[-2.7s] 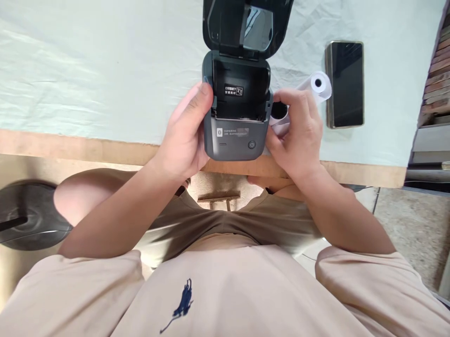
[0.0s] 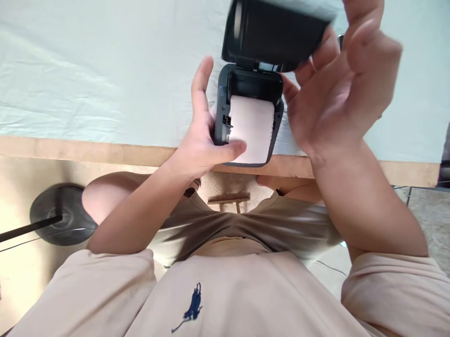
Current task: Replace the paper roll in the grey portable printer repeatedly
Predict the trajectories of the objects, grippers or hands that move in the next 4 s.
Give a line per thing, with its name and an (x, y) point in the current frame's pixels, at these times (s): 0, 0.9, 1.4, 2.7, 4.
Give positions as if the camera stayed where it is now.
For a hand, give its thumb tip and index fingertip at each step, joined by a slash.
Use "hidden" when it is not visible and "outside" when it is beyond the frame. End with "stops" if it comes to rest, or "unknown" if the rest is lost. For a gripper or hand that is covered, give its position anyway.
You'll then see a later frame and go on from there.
grey portable label printer: (249, 114) (243, 112) (246, 113) (236, 106) (243, 114)
paper roll with wide black core: (252, 114) (250, 108) (249, 104) (304, 117) hidden
paper roll with narrow core: (319, 84) (319, 84) (319, 84) (319, 84) (273, 84)
left hand: (245, 143)/(206, 62) (199, 79)/(228, 69) (212, 78)/(238, 80) (201, 80)/(231, 83) (217, 90)/(234, 76)
right hand: (350, 40)/outside (258, 105)/(256, 56) (271, 81)/(295, 31) (271, 136)/(288, 105) (285, 103)/(253, 40)

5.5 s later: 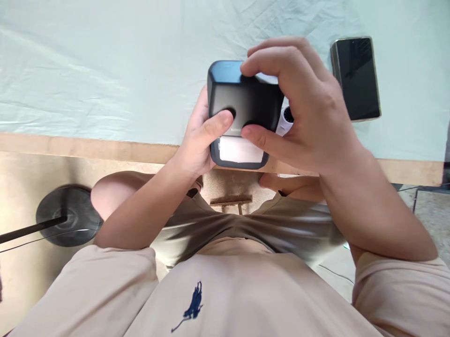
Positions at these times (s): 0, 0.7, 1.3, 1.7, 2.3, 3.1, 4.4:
grey portable label printer: (241, 114) (241, 112) (230, 101) (231, 101) (247, 104) (238, 99) (250, 107)
paper roll with narrow core: hidden hidden hidden hidden (251, 97) (408, 12) (315, 89)
left hand: (231, 102)/(231, 76) (205, 83)/(237, 89) (195, 79)/(236, 74) (192, 78)/(234, 80) (215, 79)/(257, 79) (204, 75)/(249, 83) (214, 75)/(256, 88)
right hand: (243, 129)/(235, 87) (252, 130)/(240, 74) (241, 119)/(229, 47) (253, 120)/(233, 42) (322, 18)/(284, 12) (396, 15)/outside (287, 82)/(281, 5)

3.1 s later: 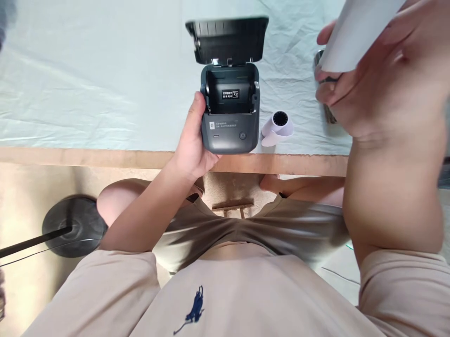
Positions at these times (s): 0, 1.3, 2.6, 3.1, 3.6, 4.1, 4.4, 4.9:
grey portable label printer: (230, 108) (241, 114) (235, 109) (240, 116) (235, 103) (237, 108) (238, 111) (235, 116)
paper roll with wide black core: (277, 126) (277, 126) (297, 78) (260, 103) (234, 105) (240, 115) hidden hidden
paper roll with narrow core: (359, 33) (302, 88) stops
left hand: (200, 89)/(239, 94) (208, 88)/(245, 97) (210, 95)/(237, 101) (233, 108)/(240, 105) (228, 106)/(235, 110) (236, 130)/(230, 107) (235, 134)/(229, 106) (219, 111)/(235, 110)
right hand: (354, 34)/(310, 14) (269, 92)/(259, 31) (279, 106)/(297, 75) (269, 113)/(245, 92) (243, 127)/(237, 133) (265, 112)/(263, 93) (274, 103)/(271, 86) (234, 125)/(246, 71)

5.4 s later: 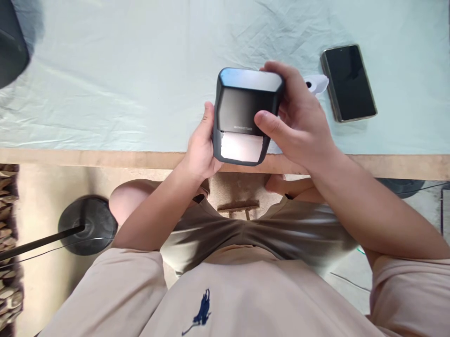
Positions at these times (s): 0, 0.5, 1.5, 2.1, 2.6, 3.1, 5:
grey portable label printer: (245, 116) (249, 114) (246, 119) (236, 111) (237, 112) (240, 114) (253, 114)
paper roll with wide black core: hidden (246, 119) (308, 88) (288, 135) (285, 135) stops
left hand: (207, 97)/(247, 102) (212, 91)/(247, 106) (221, 101)/(246, 111) (201, 95)/(237, 99) (204, 92)/(238, 101) (212, 94)/(244, 103) (247, 125)/(245, 108)
right hand: (246, 122)/(251, 69) (255, 115)/(286, 43) (300, 106)/(301, 82) (277, 145)/(277, 124) (294, 104)/(316, 59) unknown

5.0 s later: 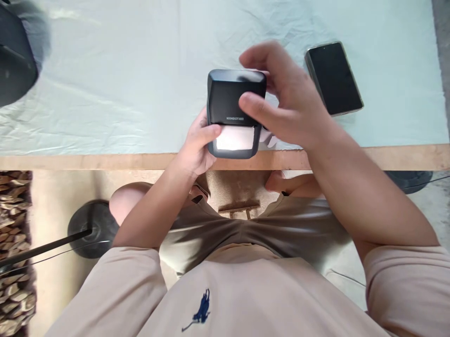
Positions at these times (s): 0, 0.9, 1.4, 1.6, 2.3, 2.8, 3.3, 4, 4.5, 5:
grey portable label printer: (236, 113) (226, 118) (231, 118) (237, 121) (242, 122) (230, 116) (229, 114) (230, 114) (232, 114) (237, 116)
paper roll with wide black core: (268, 137) (268, 137) (268, 137) (268, 137) (268, 137) (268, 137) (268, 137) (268, 127) (272, 125) hidden
paper roll with narrow core: hidden hidden (232, 104) (238, 105) (243, 121) (293, 40) (291, 72) (275, 94) stops
left hand: (227, 123)/(230, 108) (203, 103)/(225, 107) (208, 93)/(234, 102) (212, 95)/(238, 104) (220, 102)/(241, 112) (198, 89)/(231, 100) (199, 93)/(234, 101) (202, 92)/(225, 109) (204, 92)/(232, 109) (209, 93)/(235, 105)

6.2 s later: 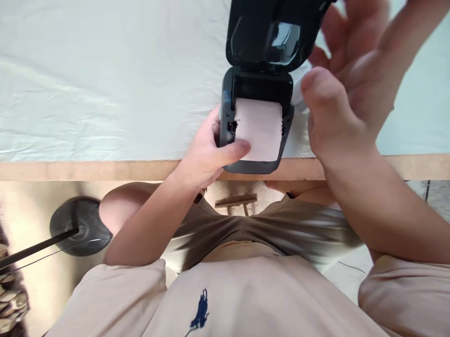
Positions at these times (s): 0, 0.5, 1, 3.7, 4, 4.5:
grey portable label printer: (256, 120) (253, 121) (252, 120) (254, 126) (260, 128) (253, 124)
paper roll with wide black core: (259, 115) hidden hidden (260, 112) (261, 119) (340, 70)
right hand: (308, 78)/outside (279, 125)/(272, 101) (276, 137)/(265, 116) (287, 91)/(271, 69) (278, 124)/(259, 94) (311, 97)/(306, 41)

